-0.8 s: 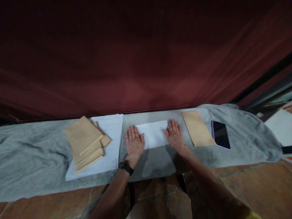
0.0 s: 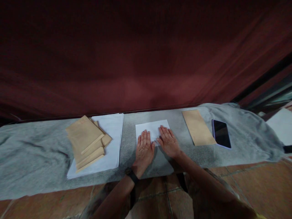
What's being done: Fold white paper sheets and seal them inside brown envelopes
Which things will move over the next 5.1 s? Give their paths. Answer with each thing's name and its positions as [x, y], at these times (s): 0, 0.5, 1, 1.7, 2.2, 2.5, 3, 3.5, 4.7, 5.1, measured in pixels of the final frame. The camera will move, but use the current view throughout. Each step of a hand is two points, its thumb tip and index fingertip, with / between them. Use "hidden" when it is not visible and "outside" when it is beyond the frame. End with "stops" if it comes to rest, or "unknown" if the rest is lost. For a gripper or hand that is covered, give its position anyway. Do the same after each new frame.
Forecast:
left hand: [152, 143]/[149, 133] [148, 143]/[142, 134] [148, 141]/[144, 133] [151, 133]/[150, 125] [148, 133]/[143, 126] [145, 133]/[139, 126] [153, 136]/[153, 126] [151, 132]/[149, 124] [151, 141]/[148, 130] [155, 147]/[155, 135]
right hand: [158, 139]/[159, 129] [165, 137]/[168, 128] [160, 136]/[159, 128] [153, 131]/[153, 124] [159, 129]/[162, 121] [164, 128]/[167, 121] [153, 132]/[152, 126] [153, 130]/[154, 123] [164, 134]/[165, 123] [155, 145]/[155, 133]

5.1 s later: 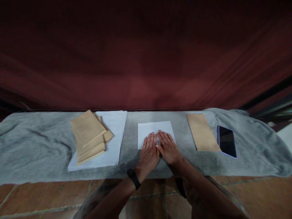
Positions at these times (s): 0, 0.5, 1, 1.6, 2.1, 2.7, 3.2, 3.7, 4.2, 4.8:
left hand: [156, 148]/[157, 135] [153, 147]/[148, 135] [146, 143]/[142, 133] [155, 144]/[155, 132] [154, 153]/[153, 139] [151, 152]/[143, 138] [156, 148]/[156, 135] [155, 146]/[154, 134] [153, 144]/[147, 132] [147, 141]/[140, 130]
right hand: [157, 146]/[157, 134] [164, 144]/[165, 132] [169, 142]/[171, 131] [156, 142]/[156, 131] [158, 154]/[159, 139] [167, 150]/[171, 137] [157, 145]/[156, 134] [157, 144]/[158, 133] [162, 142]/[165, 131] [165, 140]/[173, 129]

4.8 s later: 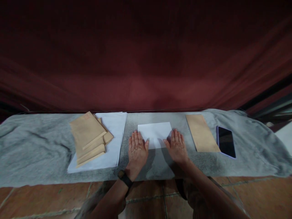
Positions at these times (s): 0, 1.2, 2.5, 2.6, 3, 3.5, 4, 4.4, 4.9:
left hand: [147, 142]/[139, 131] [152, 135]/[147, 127] [153, 135]/[154, 126] [153, 134]/[153, 125] [152, 132]/[149, 125] [149, 132]/[143, 125] [146, 132]/[138, 125] [157, 139]/[155, 129] [160, 146]/[161, 135]
right hand: [165, 141]/[173, 130] [158, 135]/[161, 126] [155, 132]/[155, 125] [155, 132]/[155, 125] [156, 131]/[158, 124] [161, 131]/[165, 123] [165, 130]/[169, 123] [161, 134]/[161, 125] [157, 138]/[156, 130]

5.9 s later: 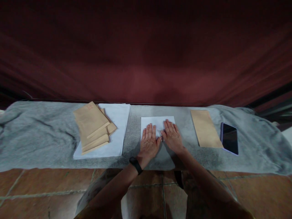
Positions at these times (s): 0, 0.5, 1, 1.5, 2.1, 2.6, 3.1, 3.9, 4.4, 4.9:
left hand: [158, 138]/[155, 126] [151, 132]/[144, 123] [158, 129]/[157, 120] [156, 126]/[155, 118] [153, 126]/[146, 118] [152, 125]/[144, 117] [160, 140]/[158, 130] [145, 142]/[152, 136] [144, 143]/[147, 135] [154, 131]/[155, 122]
right hand: [162, 132]/[164, 122] [168, 131]/[172, 121] [162, 126]/[161, 119] [158, 125]/[158, 118] [165, 124]/[170, 116] [169, 124]/[175, 117] [163, 132]/[165, 123] [166, 134]/[167, 125] [161, 132]/[163, 124] [156, 128]/[156, 121]

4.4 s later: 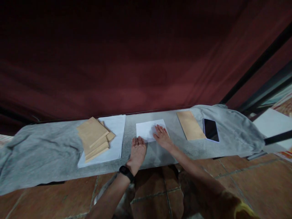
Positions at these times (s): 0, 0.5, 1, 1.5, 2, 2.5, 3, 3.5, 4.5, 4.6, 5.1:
left hand: [141, 146]/[143, 139] [149, 134]/[149, 127] [148, 131]/[149, 124] [148, 131]/[145, 125] [145, 132]/[140, 126] [150, 140]/[151, 129] [152, 139]/[147, 130] [153, 140]/[147, 130] [157, 140]/[157, 131] [156, 138]/[155, 130] [151, 131]/[150, 124]
right hand: [155, 134]/[155, 127] [150, 131]/[149, 126] [149, 127]/[150, 123] [154, 130]/[156, 122] [160, 130]/[164, 122] [152, 137]/[151, 129] [158, 136]/[159, 127] [165, 133]/[167, 124] [154, 132]/[154, 126] [154, 132]/[153, 126] [153, 130]/[151, 124]

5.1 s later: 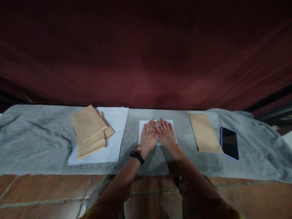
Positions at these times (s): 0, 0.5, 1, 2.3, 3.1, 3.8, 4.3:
folded white paper sheet: [157, 132] [157, 132] [157, 132] [157, 132] [157, 132] [156, 133] [158, 125]
left hand: [156, 132]/[156, 123] [152, 130]/[148, 122] [146, 129]/[140, 122] [147, 136]/[142, 127] [153, 131]/[152, 123] [142, 128]/[139, 125] [143, 120]/[147, 121]
right hand: [159, 130]/[157, 123] [161, 129]/[164, 121] [167, 129]/[170, 122] [168, 134]/[171, 125] [157, 129]/[158, 122] [165, 131]/[169, 122] [160, 135]/[156, 121]

